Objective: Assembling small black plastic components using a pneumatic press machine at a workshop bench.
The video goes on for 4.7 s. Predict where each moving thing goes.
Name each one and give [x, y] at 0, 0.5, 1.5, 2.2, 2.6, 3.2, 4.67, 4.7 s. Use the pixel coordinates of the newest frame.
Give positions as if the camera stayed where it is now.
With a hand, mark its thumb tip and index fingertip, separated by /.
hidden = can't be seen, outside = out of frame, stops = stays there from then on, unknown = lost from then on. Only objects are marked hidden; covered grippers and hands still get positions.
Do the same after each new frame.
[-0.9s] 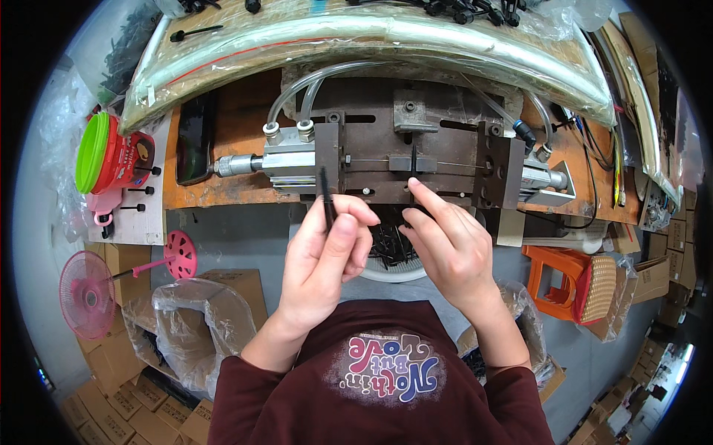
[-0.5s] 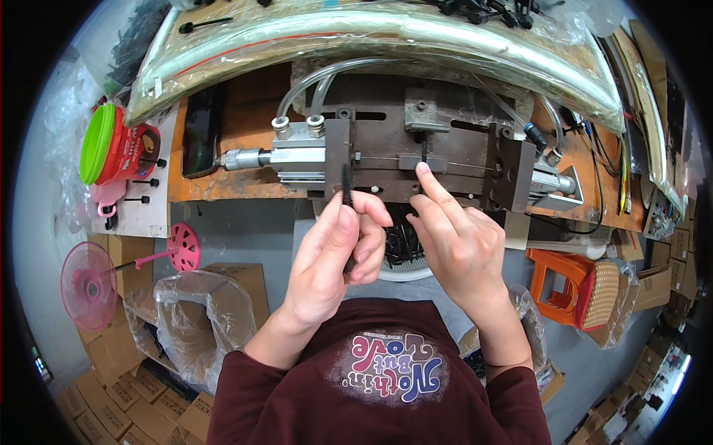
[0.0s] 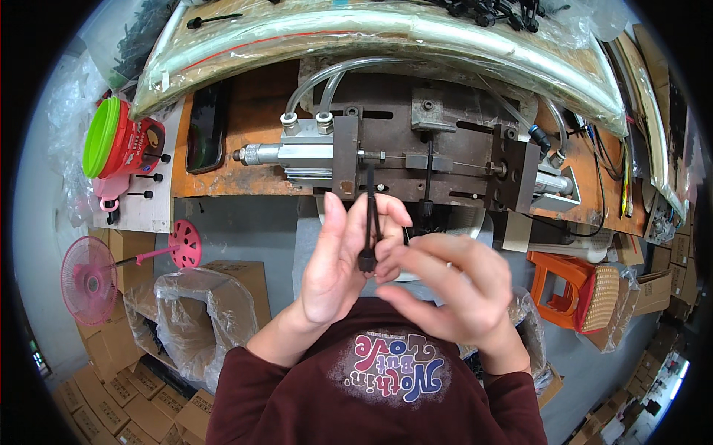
black plastic rod with knob end: [369, 220] [382, 216] [425, 243] [428, 249] [430, 247] [425, 165] hidden hidden
white plastic basket of black parts: [414, 225] [414, 225] [414, 225] [414, 225] [414, 225] [414, 225] [399, 225] [399, 225]
left hand: [315, 186]/[408, 219] [395, 267]/[396, 186] [398, 304]/[404, 281] [402, 303]/[406, 285] [407, 301]/[410, 281] [420, 227]/[424, 209] [350, 258]/[334, 225] [349, 256]/[330, 222]
right hand: [393, 286]/[404, 255] [426, 232]/[431, 213] [449, 207]/[424, 207] [449, 219]/[433, 218] [449, 218]/[434, 216] [450, 247]/[444, 239] [394, 260]/[395, 242] [395, 265]/[396, 248]

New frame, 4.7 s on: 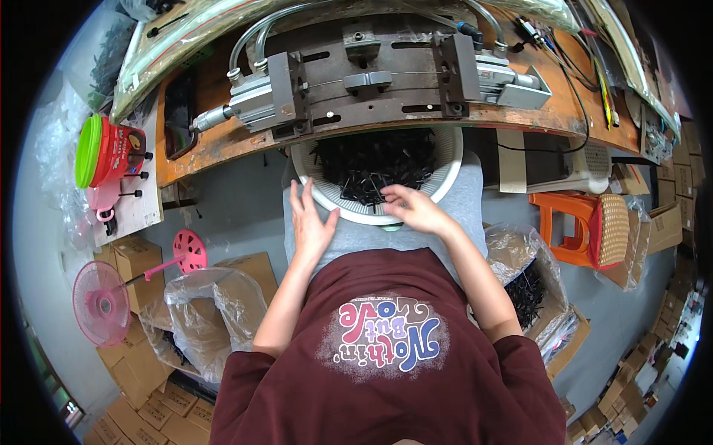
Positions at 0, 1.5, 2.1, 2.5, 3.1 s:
white plastic basket of black parts: [377, 165] [377, 148] [378, 156] [377, 158] [377, 152]
left hand: [336, 210]/[311, 179] [297, 172]/[284, 156] [311, 183]/[295, 177] [318, 186]/[293, 169] [320, 186]/[310, 163]
right hand: [383, 209]/[382, 193] [385, 229]/[386, 220] [392, 235]/[390, 224] [398, 223]/[396, 213] [407, 210]/[405, 200]

